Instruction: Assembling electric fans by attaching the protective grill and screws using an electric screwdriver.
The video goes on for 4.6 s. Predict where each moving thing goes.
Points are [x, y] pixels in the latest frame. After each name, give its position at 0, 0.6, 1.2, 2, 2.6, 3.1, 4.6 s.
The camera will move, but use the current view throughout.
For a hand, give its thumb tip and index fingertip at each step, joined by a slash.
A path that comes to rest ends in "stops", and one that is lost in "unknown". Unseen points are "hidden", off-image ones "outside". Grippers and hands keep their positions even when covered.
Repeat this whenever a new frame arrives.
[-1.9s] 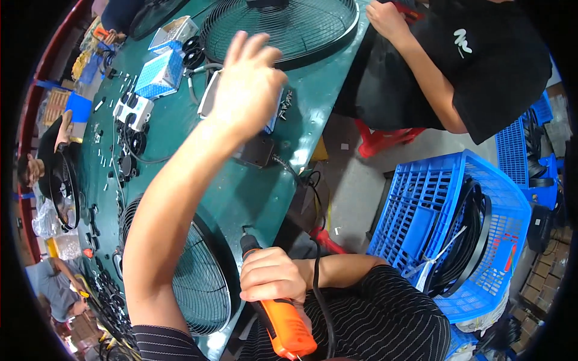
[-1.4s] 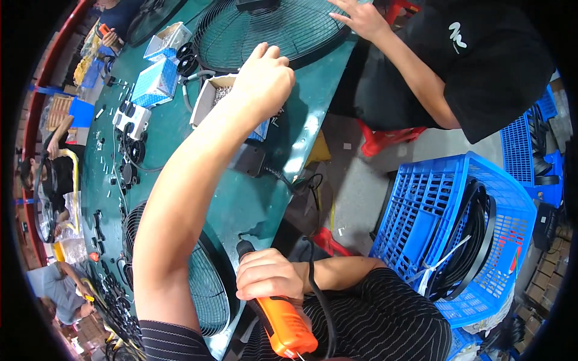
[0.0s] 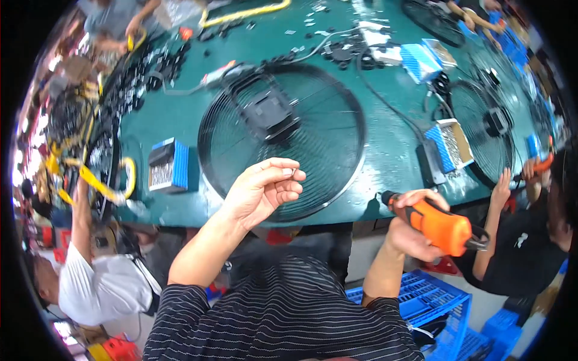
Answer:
orange and black electric screwdriver: [429, 221] [296, 215] [274, 208] [235, 226] [233, 215] [215, 209] [299, 177]
black fan grill with motor housing: [282, 140] [282, 140] [282, 140] [276, 152] [280, 160] [282, 163] [259, 151]
small silver screw: [294, 171] [271, 243] [283, 243] [234, 206] [232, 203] [223, 199] [224, 204]
left hand: [286, 169]/[295, 163] [244, 239]/[248, 231] [254, 237]/[257, 231] [256, 219]/[235, 213] [260, 223]/[238, 211] [257, 222]/[236, 204] [209, 183]/[202, 169]
right hand: [449, 258]/[432, 192] [321, 208]/[311, 150] [289, 202]/[285, 153] [225, 256]/[228, 220] [220, 248]/[219, 205] [202, 236]/[196, 204] [298, 184]/[292, 118]

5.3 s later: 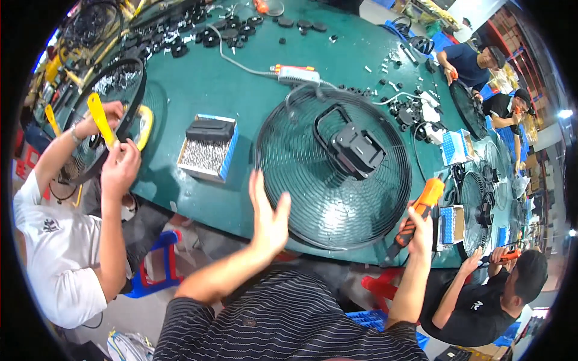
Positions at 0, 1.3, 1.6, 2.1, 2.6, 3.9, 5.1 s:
orange and black electric screwdriver: [418, 215] [434, 273] [405, 277] [396, 276] [391, 271] [345, 262] [386, 246]
black fan grill with motor housing: [332, 167] [333, 184] [333, 184] [333, 184] [333, 184] [326, 193] [331, 176]
small silver screw: hidden [201, 162] [299, 270] [300, 272] [306, 277] [304, 243] [303, 243]
left hand: [286, 198]/[259, 173] [214, 167]/[214, 159] [297, 266]/[303, 261] [298, 267]/[305, 264] [299, 274]/[305, 267] [294, 252]/[294, 223] [197, 170]/[195, 163]
right hand: [410, 208]/[412, 203] [445, 271]/[458, 248] [443, 287]/[451, 248] [430, 286]/[442, 247] [413, 282]/[425, 245] [325, 280]/[355, 254] [394, 272]/[408, 237]

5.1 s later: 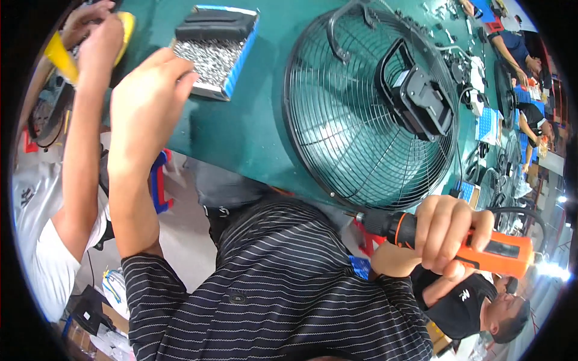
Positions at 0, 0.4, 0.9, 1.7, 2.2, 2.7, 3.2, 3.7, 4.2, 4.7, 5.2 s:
orange and black electric screwdriver: [447, 242] [442, 243] [456, 221] [459, 175] [463, 251] [449, 262] [445, 260] [431, 263] [429, 256] [430, 242] [463, 234]
black fan grill with motor housing: [372, 110] [372, 110] [372, 110] [399, 112] [391, 121] [391, 121] [391, 121] [382, 126] [376, 129] [388, 109] [388, 109]
small silver screw: hidden hidden hidden hidden [318, 216] [320, 216] [328, 217] [356, 201] stops
left hand: [188, 77]/[187, 67] [199, 57]/[197, 54] [256, 57]/[251, 49] [306, 137]/[306, 135] [332, 225]/[341, 217] [341, 228]/[349, 222] [342, 224]/[352, 220] [349, 199]/[361, 175] [327, 186]/[358, 148] [318, 190]/[356, 152] [203, 66]/[200, 53]
right hand: [444, 275]/[478, 248] [420, 258]/[448, 234] [460, 220]/[474, 190] [455, 169]/[453, 157] [484, 262]/[492, 230] [471, 275]/[484, 246] [461, 275]/[479, 246] [405, 277]/[443, 264] [393, 268]/[448, 252] [407, 271]/[416, 258] [446, 260]/[474, 228]

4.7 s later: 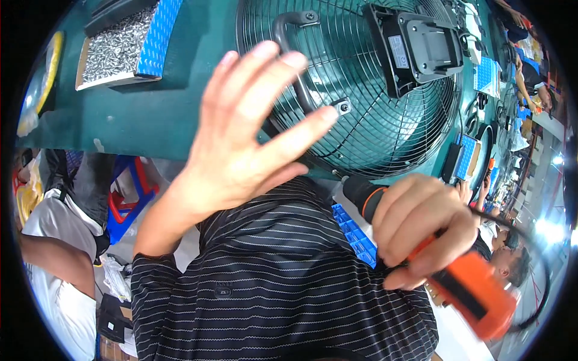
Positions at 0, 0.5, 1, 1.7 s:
orange and black electric screwdriver: [429, 253] [471, 237] [482, 256] [469, 278]
small silver screw: hidden hidden [149, 70] [275, 181]
left hand: [286, 167]/[327, 119] [126, 48]/[122, 35] [161, 73]/[154, 68] [270, 192]/[261, 180]
right hand: [397, 287]/[409, 276] [447, 265]/[486, 233] [487, 284]/[523, 229] [500, 325]/[549, 255]

